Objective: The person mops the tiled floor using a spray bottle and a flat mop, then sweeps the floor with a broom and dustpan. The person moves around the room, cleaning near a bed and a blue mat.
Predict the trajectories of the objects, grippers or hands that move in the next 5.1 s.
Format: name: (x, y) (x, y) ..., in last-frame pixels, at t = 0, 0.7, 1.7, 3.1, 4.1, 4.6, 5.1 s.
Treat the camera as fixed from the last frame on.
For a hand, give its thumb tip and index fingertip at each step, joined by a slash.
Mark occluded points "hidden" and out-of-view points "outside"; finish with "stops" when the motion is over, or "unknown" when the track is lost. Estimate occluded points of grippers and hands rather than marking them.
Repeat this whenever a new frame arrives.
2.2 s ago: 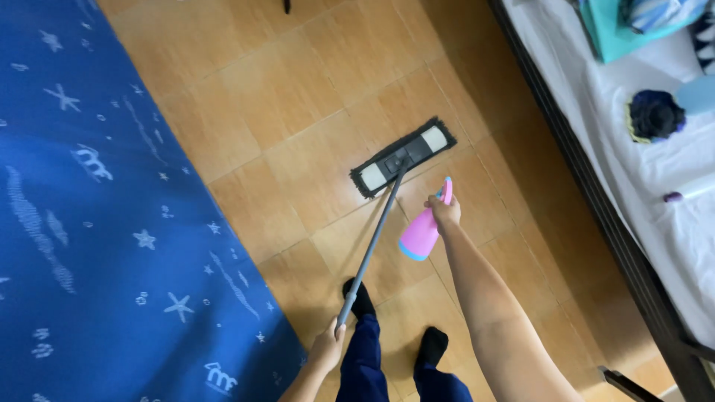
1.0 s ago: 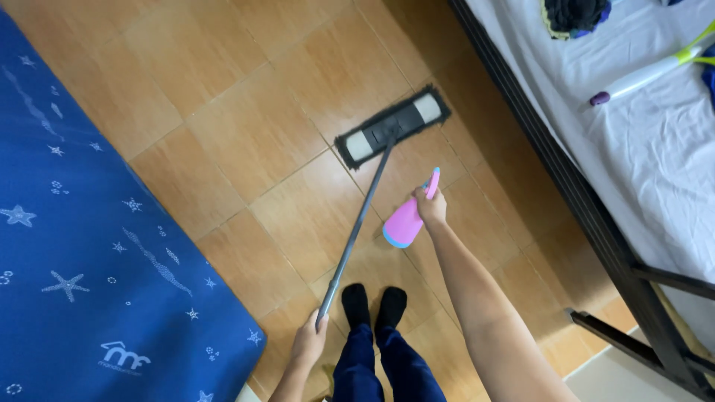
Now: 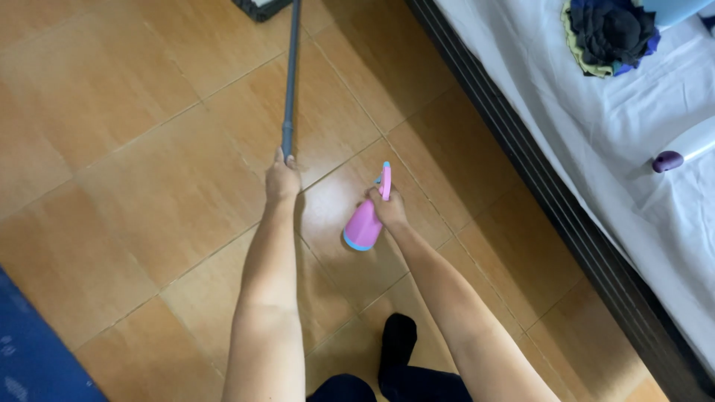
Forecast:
flat mop with gray handle: (293, 11) (377, 83) (426, 236) (295, 370) (159, 356) outside outside
pink spray bottle: (365, 221) (367, 306) outside outside outside outside (222, 362)
left hand: (291, 157)/(278, 146) (312, 302)/(303, 280) outside outside outside outside outside
right hand: (371, 189)/(373, 189) (379, 269)/(379, 269) (483, 376)/(485, 369) outside outside outside (190, 312)/(192, 292)

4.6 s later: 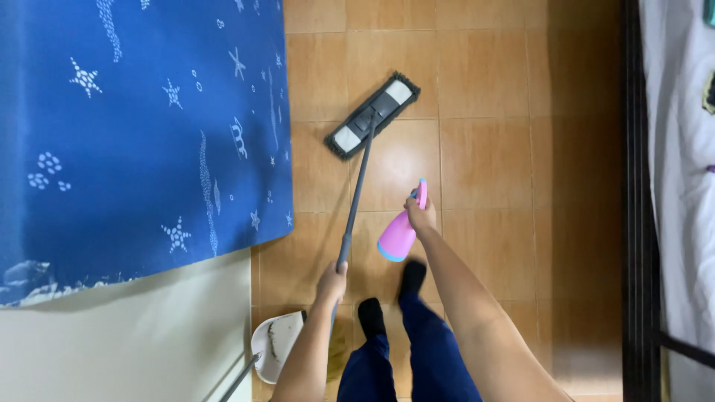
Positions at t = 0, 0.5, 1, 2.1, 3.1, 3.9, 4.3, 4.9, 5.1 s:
flat mop with gray handle: (373, 116) (367, 23) outside outside (328, 168) (440, 191) (487, 184) (557, 209) (531, 191)
pink spray bottle: (400, 232) (409, 163) (438, 102) (410, 115) (401, 270) (483, 293) (518, 301) (533, 309) (534, 311)
left hand: (344, 261)/(343, 262) (364, 160)/(363, 161) (378, 86)/(377, 85) (366, 91)/(352, 86) (338, 326)/(331, 314) (422, 355)/(415, 345) (453, 337)/(441, 325) (478, 341)/(470, 332) (466, 329)/(457, 320)
right hand: (409, 199)/(411, 191) (414, 128)/(416, 122) (444, 70)/(446, 65) (409, 84)/(409, 79) (402, 235)/(402, 225) (496, 258)/(494, 259) (537, 272)/(538, 268) (552, 280)/(553, 277) (552, 279)/(552, 276)

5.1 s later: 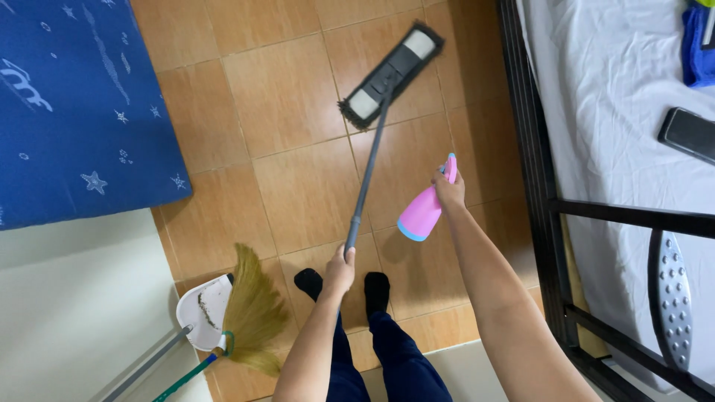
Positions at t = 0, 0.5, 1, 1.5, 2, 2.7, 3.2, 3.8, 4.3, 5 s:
flat mop with gray handle: (391, 76) (374, 64) (374, 71) (387, 114) (386, 191) (341, 198) (433, 207) (409, 188) (274, 181) (174, 220)
pink spray bottle: (425, 211) (421, 213) (426, 221) (433, 223) (385, 281) (351, 297) (425, 297) (419, 280) (351, 269) (281, 273)
left hand: (354, 247)/(348, 240) (346, 235)/(340, 232) (348, 243)/(343, 238) (329, 274)/(323, 268) (289, 314)/(284, 312) (279, 323)/(278, 330) (361, 322)/(357, 326) (362, 322)/(363, 324) (285, 322)/(291, 329) (253, 340)/(259, 345)
right hand: (436, 172)/(437, 169) (439, 171)/(435, 175) (439, 176)/(436, 181) (443, 188)/(446, 187) (407, 247)/(421, 243) (371, 269)/(395, 257) (456, 270)/(463, 260) (440, 245)/(446, 234) (348, 228)/(365, 211) (242, 241)/(264, 204)

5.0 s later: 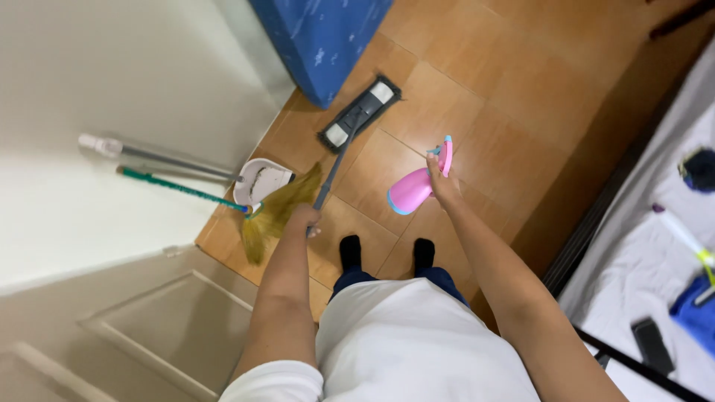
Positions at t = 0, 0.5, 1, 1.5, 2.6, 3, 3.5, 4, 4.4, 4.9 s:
flat mop with gray handle: (360, 114) (382, 134) (387, 139) (350, 134) (359, 100) (376, 82) (373, 81) (346, 95) (294, 92) (282, 95)
pink spray bottle: (414, 188) (436, 191) (427, 183) (406, 166) (395, 151) (415, 146) (412, 142) (374, 151) (323, 162) (325, 177)
left hand: (322, 213)/(320, 219) (348, 189)/(343, 188) (377, 167)/(371, 159) (367, 150)/(363, 148) (364, 80)/(354, 74) (370, 68)/(362, 67) (361, 70)/(359, 75) (328, 71)/(326, 77) (284, 77)/(279, 80) (268, 85)/(270, 91)
right hand: (429, 155)/(438, 151) (423, 167)/(419, 150) (407, 180)/(399, 160) (350, 168)/(348, 146) (373, 127)/(372, 103) (407, 114)/(412, 108) (409, 112)/(416, 105) (379, 119)/(388, 116) (329, 130)/(339, 125) (331, 148)/(345, 141)

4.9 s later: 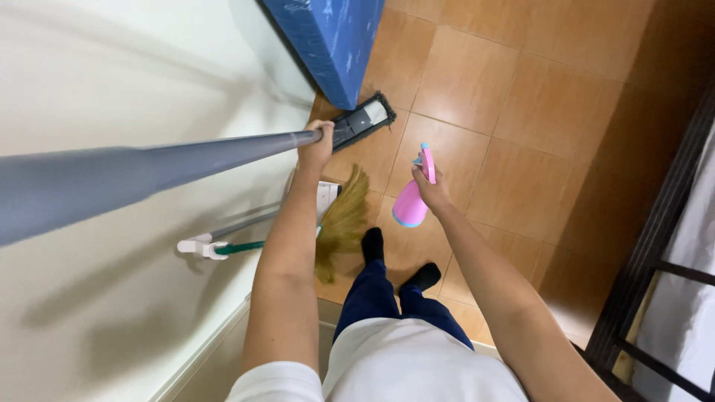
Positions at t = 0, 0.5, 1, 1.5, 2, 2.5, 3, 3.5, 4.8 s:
flat mop with gray handle: (346, 127) (420, 152) (527, 184) (568, 196) (605, 218) (621, 206) (626, 201) (628, 232) (601, 249)
pink spray bottle: (413, 199) (463, 229) (516, 261) (533, 263) (536, 264) (544, 225) (561, 209) (574, 212) (533, 165)
left hand: (331, 122)/(332, 127) (375, 146)/(379, 149) (476, 179)/(476, 182) (512, 177)/(507, 180) (528, 197)/(520, 193) (549, 178)/(551, 162) (565, 145)/(559, 147) (600, 144)/(597, 147) (563, 150)/(562, 156)
right hand: (413, 167)/(421, 154) (474, 198)/(483, 187) (537, 235)/(539, 230) (556, 240)/(555, 237) (559, 243)/(556, 242) (576, 206)/(582, 203) (596, 196)/(601, 195) (611, 207)/(609, 211) (557, 193)/(548, 209)

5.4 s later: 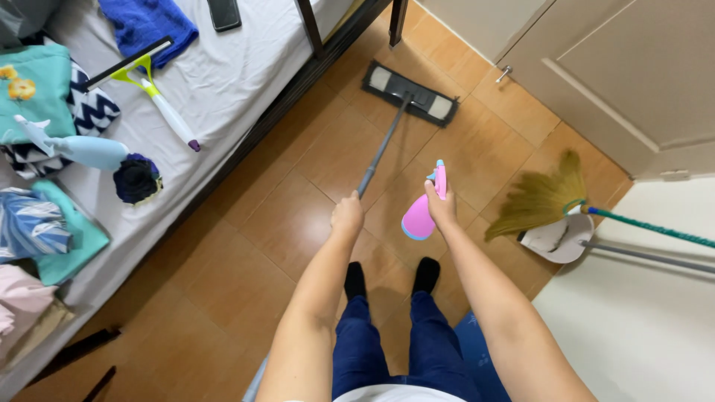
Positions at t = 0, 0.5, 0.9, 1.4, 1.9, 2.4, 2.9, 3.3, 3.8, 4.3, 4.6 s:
flat mop with gray handle: (410, 94) (412, 114) (437, 79) (484, 12) (481, 25) (478, 39) (478, 56) (476, 63) (463, 81) (428, 127) (425, 148)
pink spray bottle: (422, 213) (413, 213) (439, 190) (474, 141) (471, 142) (473, 149) (475, 152) (477, 165) (478, 171) (447, 211) (442, 240)
left hand: (356, 198)/(356, 199) (333, 224)/(336, 215) (366, 171)/(364, 174) (411, 107)/(409, 103) (391, 127)/(395, 116) (393, 142)/(395, 131) (378, 136)/(383, 127) (402, 122)/(398, 129) (377, 154)/(377, 154) (345, 217)/(349, 210) (344, 239)/(347, 230)
right hand: (427, 181)/(435, 170) (425, 181)/(434, 170) (449, 158)/(456, 150) (483, 109)/(487, 102) (482, 111)/(485, 105) (486, 114)/(485, 116) (489, 120)/(490, 117) (499, 129)/(500, 131) (501, 132)/(500, 137) (465, 178)/(471, 179) (461, 209)/(466, 208)

